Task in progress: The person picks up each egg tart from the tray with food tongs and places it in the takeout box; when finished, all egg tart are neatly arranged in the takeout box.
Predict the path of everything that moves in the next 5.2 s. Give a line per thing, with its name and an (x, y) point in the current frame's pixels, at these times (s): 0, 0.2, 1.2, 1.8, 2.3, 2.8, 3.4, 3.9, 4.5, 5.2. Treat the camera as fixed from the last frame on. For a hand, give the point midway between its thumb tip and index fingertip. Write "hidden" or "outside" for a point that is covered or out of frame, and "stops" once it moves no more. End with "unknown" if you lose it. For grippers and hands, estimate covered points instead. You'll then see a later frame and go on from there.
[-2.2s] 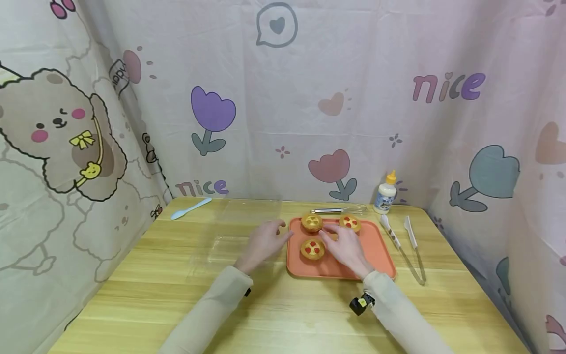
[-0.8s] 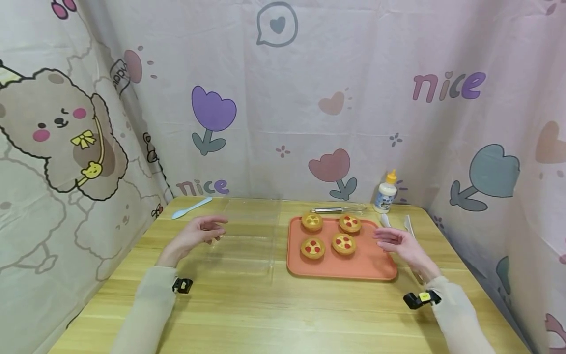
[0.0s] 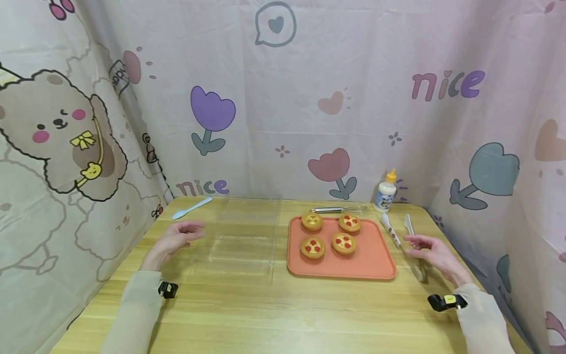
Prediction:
white-tipped food tongs: (405, 242) (405, 242) (404, 243) (408, 240) (408, 237) (406, 233) (399, 233) (395, 235) (388, 243) (382, 249)
right hand: (403, 247) (406, 252) (403, 259) (413, 251) (413, 244) (413, 243) (410, 243) (403, 246) (402, 251) (395, 255)

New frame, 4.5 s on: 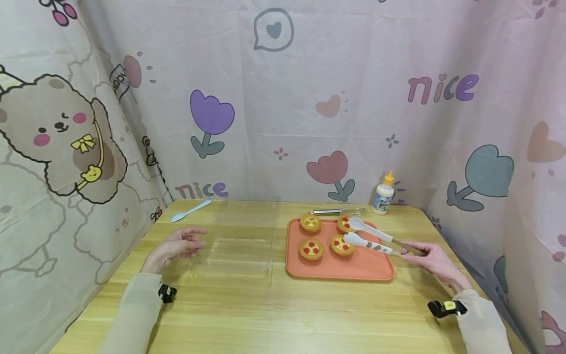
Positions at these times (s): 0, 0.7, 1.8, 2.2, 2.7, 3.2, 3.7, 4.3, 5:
white-tipped food tongs: (386, 244) (380, 250) (378, 251) (378, 248) (368, 243) (351, 241) (334, 239) (314, 237) (296, 236)
egg tart with red topping: (341, 246) (341, 246) (341, 244) (342, 238) (330, 234) (313, 234) (299, 234) (280, 232) (262, 233)
right hand: (400, 252) (393, 257) (389, 257) (391, 255) (380, 251) (363, 248) (344, 246) (323, 243) (303, 241)

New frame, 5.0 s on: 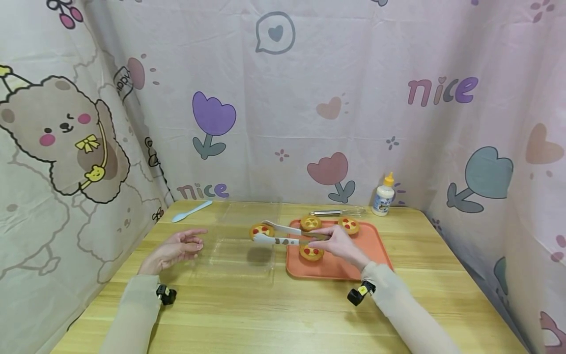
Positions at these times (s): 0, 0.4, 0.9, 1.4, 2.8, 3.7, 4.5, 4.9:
white-tipped food tongs: (296, 236) (286, 238) (273, 239) (265, 240) (253, 240) (255, 236) (265, 237) (277, 232)
egg tart with red topping: (263, 233) (254, 237) (241, 239) (234, 240) (225, 241) stops
right hand: (303, 242) (291, 244) (279, 244) (270, 244) (257, 242) (259, 239) (269, 239) (282, 236)

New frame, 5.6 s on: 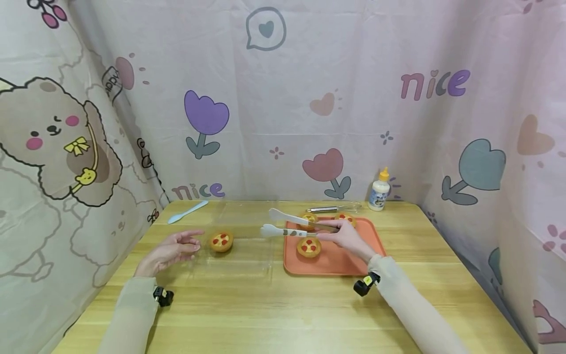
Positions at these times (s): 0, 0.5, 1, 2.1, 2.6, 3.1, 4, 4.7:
white-tipped food tongs: (303, 227) (320, 226) (332, 228) (344, 241) (344, 243) (344, 243) (333, 237) (312, 233)
egg tart with red topping: (309, 248) (309, 248) (309, 248) (309, 248) (309, 248) (308, 247) (297, 238) (275, 233)
right hand: (311, 232) (328, 230) (341, 231) (354, 243) (353, 245) (354, 245) (344, 240) (323, 235)

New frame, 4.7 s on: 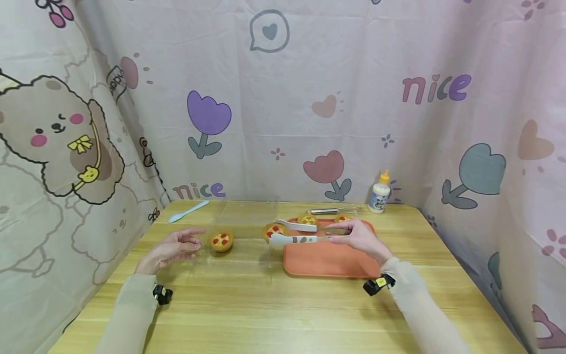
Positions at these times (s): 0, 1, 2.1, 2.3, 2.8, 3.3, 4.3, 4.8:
white-tipped food tongs: (312, 234) (288, 237) (266, 248) stops
egg tart with red topping: (275, 233) (252, 238) (233, 255) (231, 257) (229, 257) (229, 258) (226, 259) (224, 260)
right hand: (323, 236) (296, 239) (272, 249) (269, 249) (270, 247) stops

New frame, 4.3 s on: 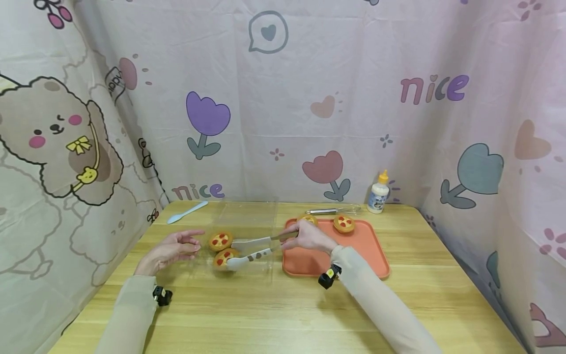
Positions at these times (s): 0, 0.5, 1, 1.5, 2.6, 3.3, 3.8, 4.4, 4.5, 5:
white-tipped food tongs: (267, 247) (265, 248) (264, 248) (261, 249) (261, 249) (273, 242) (287, 236) (306, 232) (309, 231) (323, 229)
right hand: (274, 246) (273, 247) (270, 247) (267, 247) (267, 247) (280, 242) (296, 237) (317, 233) (319, 233) (333, 232)

